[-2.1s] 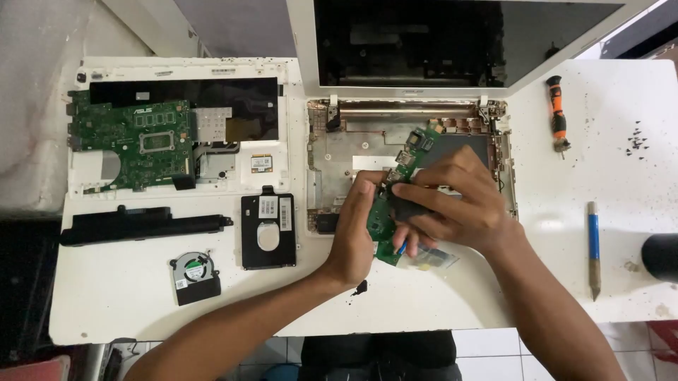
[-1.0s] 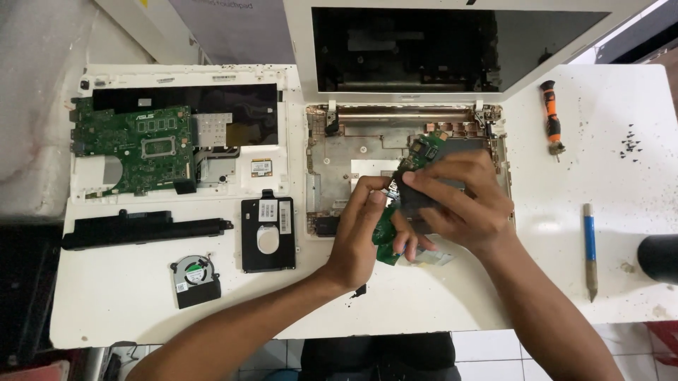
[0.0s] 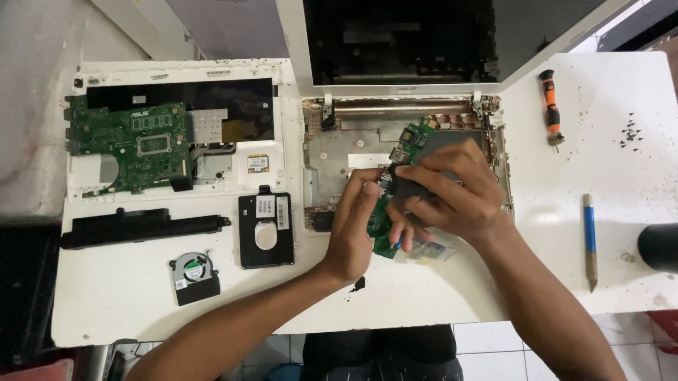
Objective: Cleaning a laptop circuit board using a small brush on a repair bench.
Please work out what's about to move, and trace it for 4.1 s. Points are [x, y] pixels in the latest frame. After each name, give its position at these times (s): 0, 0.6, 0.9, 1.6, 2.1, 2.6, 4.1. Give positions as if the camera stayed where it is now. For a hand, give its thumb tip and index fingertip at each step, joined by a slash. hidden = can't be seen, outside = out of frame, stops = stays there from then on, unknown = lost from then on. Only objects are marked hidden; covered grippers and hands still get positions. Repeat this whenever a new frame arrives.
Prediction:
small dark cleaning cloth: [411, 187] [415, 189] [416, 188] [427, 175] [423, 174] [400, 206] [393, 211]
left hand: [367, 185]/[399, 179] [367, 184]/[398, 181] [364, 182]/[396, 178] [370, 185]/[400, 180] [371, 186]/[402, 181] [354, 183]/[401, 179] [345, 179]/[393, 175]
right hand: [404, 180]/[403, 175] [408, 196]/[406, 174] [409, 196]/[410, 175] [422, 171]/[421, 163] [424, 169]/[417, 163] [395, 205]/[389, 195] [399, 198]/[384, 201]

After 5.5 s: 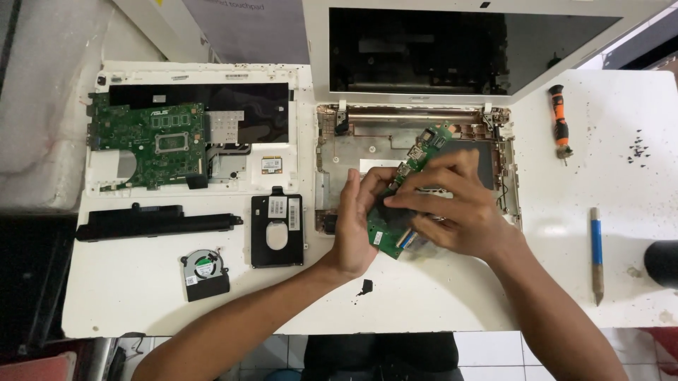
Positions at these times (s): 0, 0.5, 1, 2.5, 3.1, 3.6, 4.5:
narrow green circuit board with USB ports: [398, 182] [398, 180] [398, 181] [374, 175] [368, 171] [365, 167] [371, 160]
small dark cleaning cloth: [395, 216] [394, 214] [387, 236] [372, 252] [370, 254] [382, 236] [399, 216]
left hand: [346, 176]/[397, 179] [335, 179]/[400, 179] [334, 182]/[400, 181] [322, 172]/[376, 158] [313, 171]/[367, 156] [307, 169]/[368, 148] [349, 163]/[374, 146]
right hand: [401, 213]/[393, 210] [404, 206]/[394, 204] [389, 216]/[379, 227] [375, 230]/[372, 242] [378, 247]/[370, 246] [383, 233]/[381, 229] [404, 216]/[400, 214]

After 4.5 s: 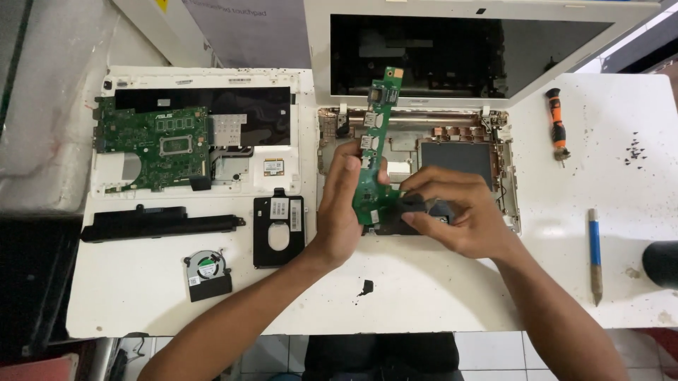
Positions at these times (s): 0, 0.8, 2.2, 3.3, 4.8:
narrow green circuit board with USB ports: [372, 161] [393, 158] [389, 164] [379, 153] [372, 150]
small dark cleaning cloth: [399, 216] [432, 206] [435, 214] [438, 188] [428, 207]
left hand: [351, 164]/[375, 148] [396, 173]/[419, 157] [390, 171]/[413, 172] [397, 175]/[400, 156] [388, 173]/[391, 162]
right hand: [404, 216]/[401, 214] [426, 197]/[422, 196] [430, 218]/[424, 206] [430, 189]/[431, 179] [419, 205]/[419, 199]

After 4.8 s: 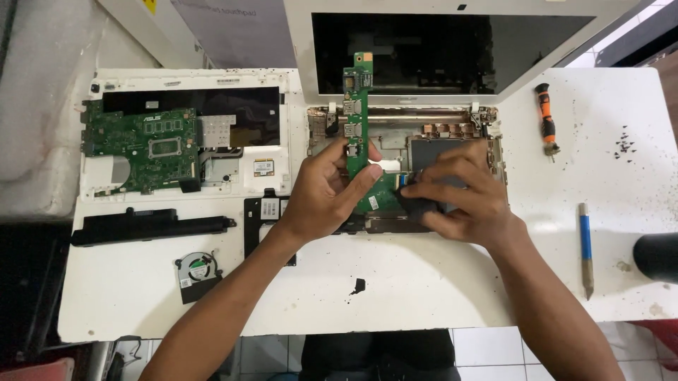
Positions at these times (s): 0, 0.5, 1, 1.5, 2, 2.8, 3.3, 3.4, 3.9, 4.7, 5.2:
narrow green circuit board with USB ports: [359, 149] [371, 157] [406, 180] [406, 176] [403, 189] [401, 255] [390, 280] [390, 284] [391, 289] [387, 274] [387, 281]
small dark cleaning cloth: [417, 205] [445, 181] [409, 212] [419, 203] [421, 196] [418, 248] [425, 275] [406, 277] [399, 272] [379, 289] [407, 288]
left hand: [376, 172]/[379, 161] [384, 180]/[388, 169] [408, 219]/[410, 208] [413, 223]/[419, 200] [412, 224]/[418, 201] [412, 279]/[413, 262] [405, 308]/[403, 293] [406, 307]/[405, 294] [405, 311]/[407, 297] [397, 306]/[396, 298] [405, 305]/[401, 290]
right hand: [409, 204]/[408, 197] [436, 176]/[433, 172] [413, 190]/[402, 200] [422, 178]/[406, 187] [426, 178]/[414, 180] [417, 235]/[410, 237] [425, 263]/[417, 265] [412, 267]/[401, 270] [413, 269]/[401, 271] [396, 289]/[381, 294] [423, 288]/[408, 287]

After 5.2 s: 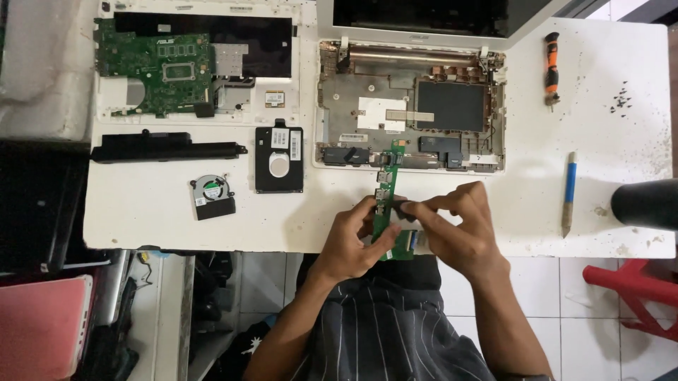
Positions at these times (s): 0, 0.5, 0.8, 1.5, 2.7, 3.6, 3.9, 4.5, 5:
narrow green circuit board with USB ports: [386, 206] [379, 200] [382, 207] [371, 201] [377, 193] [372, 193] [375, 199] [379, 201] [375, 205]
small dark cleaning cloth: [404, 210] [377, 220] [378, 226] [405, 230] [374, 252] [377, 264] [394, 233] [374, 266] [373, 284]
left hand: [400, 227]/[398, 215] [396, 235]/[393, 213] [401, 233]/[399, 202] [382, 222]/[386, 199] [376, 200]/[395, 206] [370, 201]/[391, 203] [376, 204]/[397, 204] [376, 208]/[394, 211] [374, 210]/[390, 217]
right hand: [418, 210]/[405, 209] [391, 215]/[379, 221] [396, 222]/[381, 230] [416, 223]/[403, 225] [401, 243]/[376, 254] [397, 267]/[379, 269] [412, 218]/[390, 226] [379, 262]/[375, 268] [379, 289]/[379, 287]

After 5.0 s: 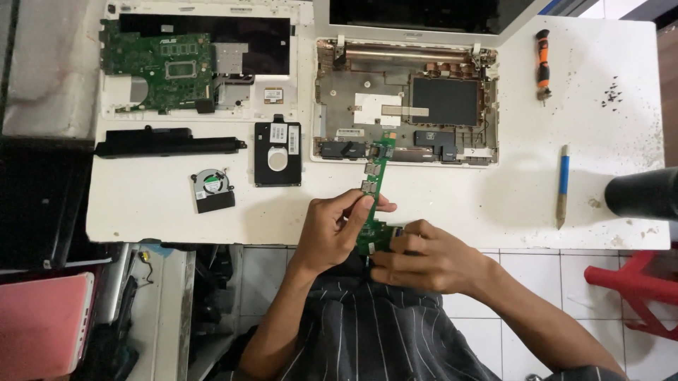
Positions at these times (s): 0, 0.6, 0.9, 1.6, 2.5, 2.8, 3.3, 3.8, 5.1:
narrow green circuit board with USB ports: [373, 192] [377, 197] [364, 186] [365, 186] [385, 204] [384, 209] stops
small dark cleaning cloth: [372, 271] [389, 246] [381, 259] [423, 227] [398, 219] [412, 185] [409, 179] [405, 176] [407, 183]
left hand: [372, 196]/[388, 204] [375, 201]/[389, 210] [363, 193]/[381, 197] [361, 195]/[381, 197] [376, 214]/[387, 231] [382, 216]/[396, 235] [382, 214]/[399, 230] [388, 221]/[405, 224] [390, 214]/[397, 237]
right hand: [378, 275]/[378, 274] [394, 241]/[396, 243] [400, 257]/[385, 259] [440, 221]/[426, 237] [409, 204]/[391, 216] [432, 168]/[410, 186] [424, 168]/[405, 180] [419, 160]/[406, 176] [417, 172]/[406, 184]

